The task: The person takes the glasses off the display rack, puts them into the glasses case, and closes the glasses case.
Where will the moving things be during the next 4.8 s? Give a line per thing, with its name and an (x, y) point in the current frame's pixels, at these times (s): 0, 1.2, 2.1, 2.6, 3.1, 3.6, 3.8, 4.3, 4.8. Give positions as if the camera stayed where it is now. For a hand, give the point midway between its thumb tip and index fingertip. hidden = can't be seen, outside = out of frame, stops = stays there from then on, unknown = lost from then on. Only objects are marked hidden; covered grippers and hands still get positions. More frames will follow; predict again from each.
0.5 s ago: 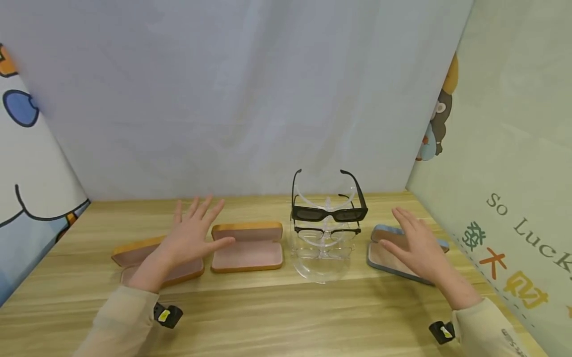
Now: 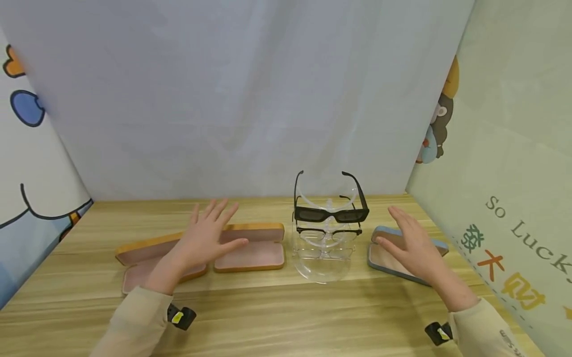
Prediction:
black sunglasses: (332, 214) (332, 214) (332, 214) (333, 214) (329, 213) (320, 210) stops
left hand: (242, 219) (284, 205) (293, 202) (294, 201) (289, 200) (279, 198) (276, 197) stops
right hand: (374, 220) (358, 204) (356, 202) (359, 203) (358, 202) (350, 198) stops

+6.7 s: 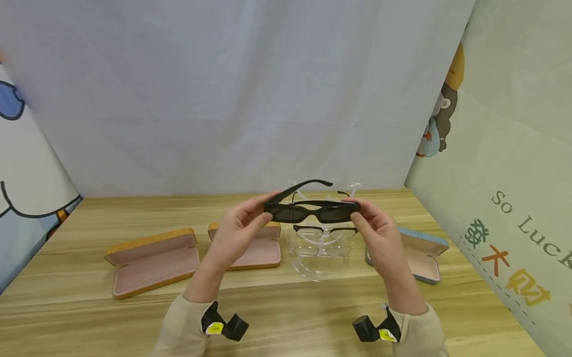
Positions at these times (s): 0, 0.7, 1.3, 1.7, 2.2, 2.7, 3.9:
black sunglasses: (312, 212) (325, 207) (361, 213) (385, 222) (401, 229) (415, 233) (415, 251)
left hand: (274, 202) (291, 202) (320, 207) (343, 216) (353, 220) (368, 226) (377, 242)
right hand: (340, 205) (354, 196) (387, 205) (408, 214) (422, 225) (436, 234) (431, 251)

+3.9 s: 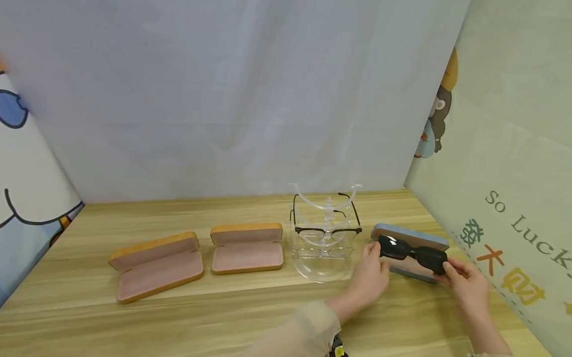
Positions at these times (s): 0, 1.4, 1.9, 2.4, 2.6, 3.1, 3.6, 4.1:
left hand: (374, 246) (371, 252) (367, 245) (371, 240) (374, 238) (375, 233) (373, 233) (369, 241)
right hand: (428, 252) (426, 257) (436, 238) (432, 239) (431, 241) (429, 245) (427, 248) (424, 255)

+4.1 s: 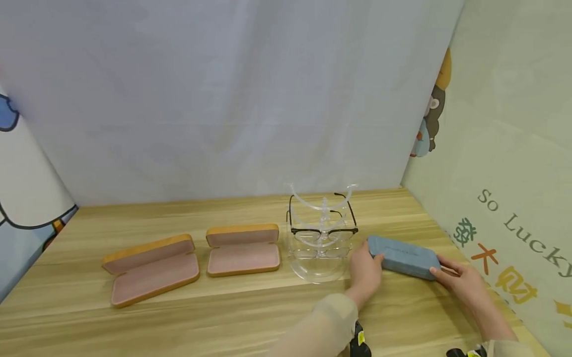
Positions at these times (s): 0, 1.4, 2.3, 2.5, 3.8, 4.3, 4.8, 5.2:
left hand: (366, 241) (352, 263) (294, 222) (290, 222) (291, 226) (292, 223) (291, 219) (291, 218)
right hand: (421, 254) (388, 231) (351, 221) (349, 221) (344, 226) (347, 223) (349, 221) (353, 219)

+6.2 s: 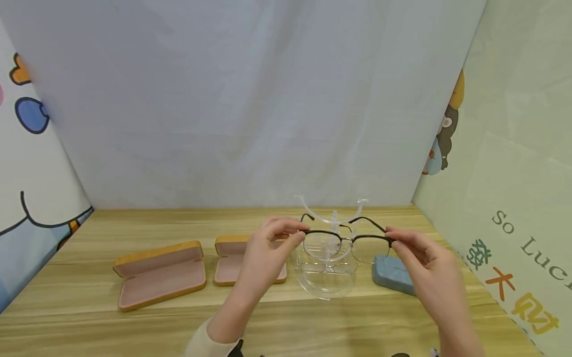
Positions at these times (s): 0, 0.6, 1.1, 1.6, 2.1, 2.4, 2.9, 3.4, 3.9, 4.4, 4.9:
black half-rim eyeglasses: (347, 240) (348, 242) (338, 239) (336, 238) (335, 239) (332, 239) (323, 237) (298, 240) (278, 245) (265, 248) (259, 249)
left hand: (303, 228) (301, 228) (294, 223) (293, 223) (293, 221) (290, 222) (283, 224) (261, 227) (239, 233) (230, 236) (227, 241)
right hand: (378, 233) (383, 237) (374, 236) (371, 236) (369, 236) (367, 238) (358, 234) (333, 235) (311, 239) (297, 243) (290, 244)

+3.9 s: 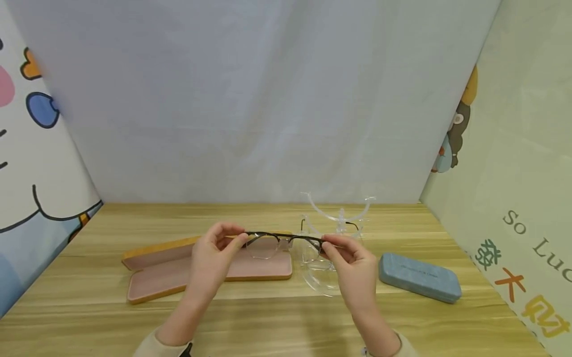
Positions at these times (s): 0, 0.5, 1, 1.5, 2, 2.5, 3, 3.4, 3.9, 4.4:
black half-rim eyeglasses: (284, 242) (272, 245) (266, 246) (257, 251) (257, 256) (257, 258) (258, 260) stops
left hand: (246, 230) (237, 233) (234, 237) (228, 244) (233, 252) (235, 251) (238, 257) (230, 248) (230, 239) (230, 241)
right hand: (318, 237) (304, 240) (296, 241) (284, 250) (275, 257) (274, 258) (277, 257) (277, 249) (280, 243) (281, 246)

